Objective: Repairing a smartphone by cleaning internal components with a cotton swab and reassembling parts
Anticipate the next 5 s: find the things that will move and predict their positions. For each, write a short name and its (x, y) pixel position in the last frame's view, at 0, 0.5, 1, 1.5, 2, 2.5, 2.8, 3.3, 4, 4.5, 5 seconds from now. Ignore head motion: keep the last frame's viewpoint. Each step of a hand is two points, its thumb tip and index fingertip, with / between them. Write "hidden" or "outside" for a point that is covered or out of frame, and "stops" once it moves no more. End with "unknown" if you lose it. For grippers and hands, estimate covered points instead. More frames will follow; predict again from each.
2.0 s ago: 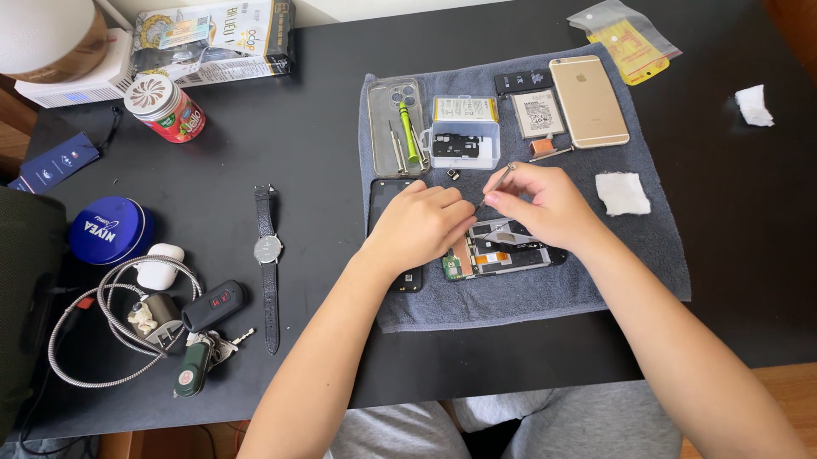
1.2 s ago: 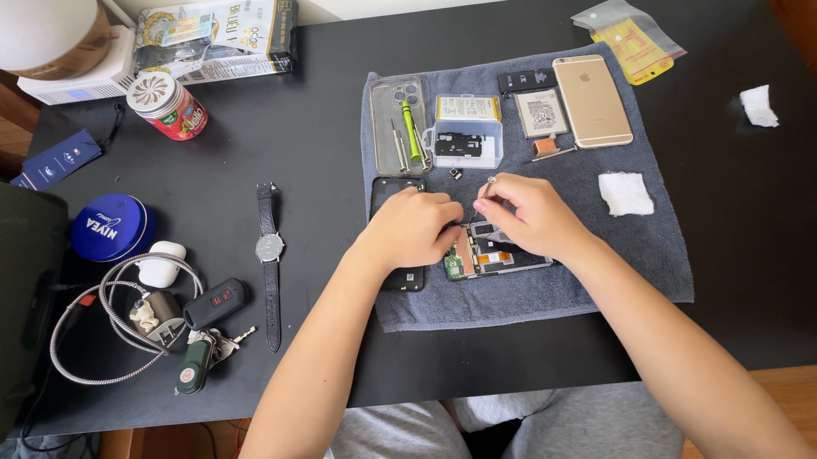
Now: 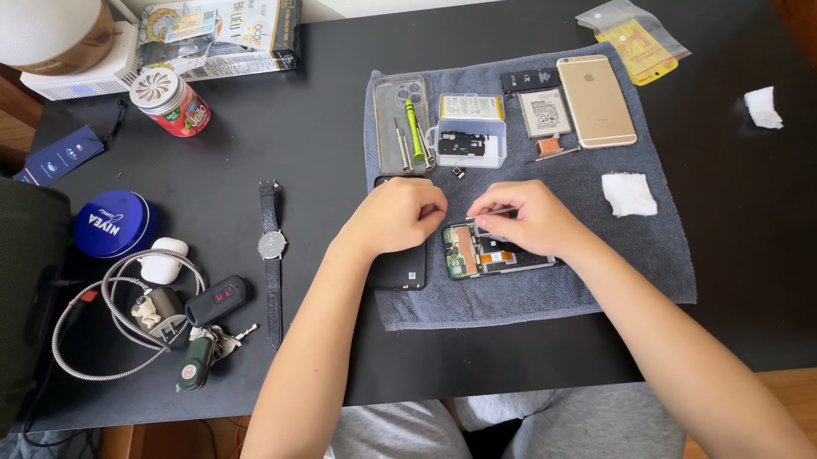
right hand: (479, 219)/(469, 217) (477, 228)/(472, 233) (476, 228)/(468, 232) (476, 228)/(469, 232) (475, 230)/(469, 235) (476, 230)/(470, 235) (476, 230)/(469, 233) (475, 229)/(469, 235) (476, 229)/(469, 232) (476, 228)/(468, 232) (480, 235)/(473, 241)

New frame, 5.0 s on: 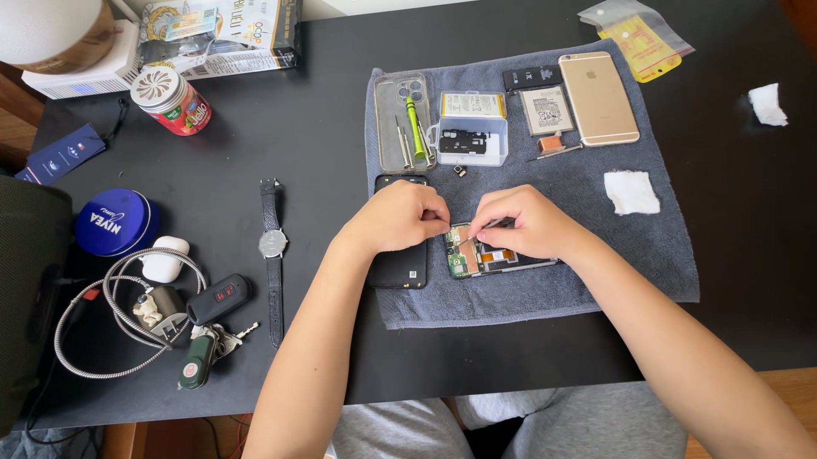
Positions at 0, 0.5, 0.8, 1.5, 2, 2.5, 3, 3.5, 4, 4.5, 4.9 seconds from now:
right hand: (480, 233)/(474, 239) (482, 245)/(475, 250) (482, 246)/(474, 251) (478, 249)/(468, 254) (478, 249)/(468, 253) (478, 249)/(467, 253) (480, 232)/(475, 235) (482, 236)/(477, 239) (481, 235)/(476, 240) (480, 229)/(475, 232) (478, 229)/(471, 231)

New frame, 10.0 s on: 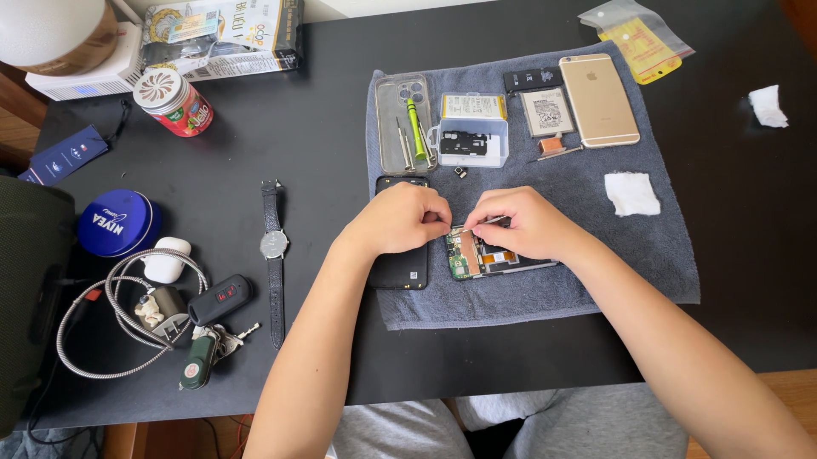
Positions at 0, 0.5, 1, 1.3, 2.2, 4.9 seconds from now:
thin silver metal tool: (485, 221) (485, 221) (485, 222) (485, 222) (486, 222) (477, 178)
left hand: (444, 227)/(447, 229) (445, 228)/(446, 229) (445, 227)/(446, 229) (445, 227)/(446, 229) (445, 227)/(446, 230) (455, 193)/(443, 197)

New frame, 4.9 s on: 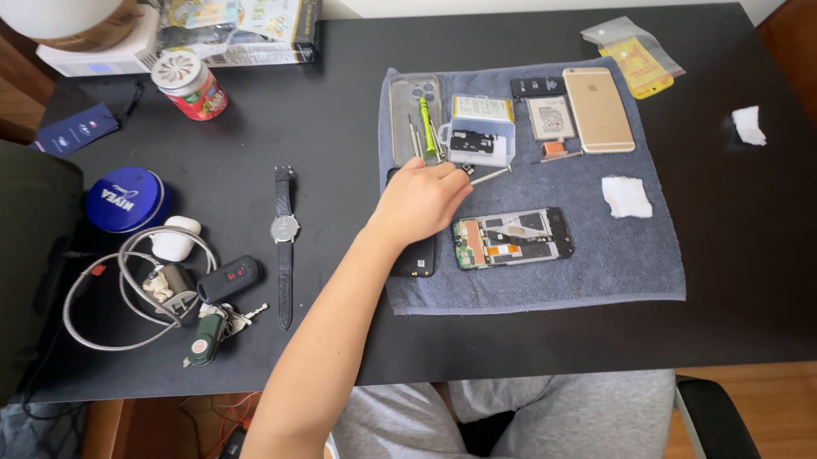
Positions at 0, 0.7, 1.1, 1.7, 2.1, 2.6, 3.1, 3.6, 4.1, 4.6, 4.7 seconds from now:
thin silver metal tool: (489, 176) (490, 176) (490, 174) (488, 211) (494, 217) (487, 225) stops
left hand: (467, 188)/(455, 192) (468, 189)/(456, 193) (467, 187)/(453, 194) (481, 214)/(469, 217) (463, 207)/(455, 207) (455, 213)/(451, 214) stops

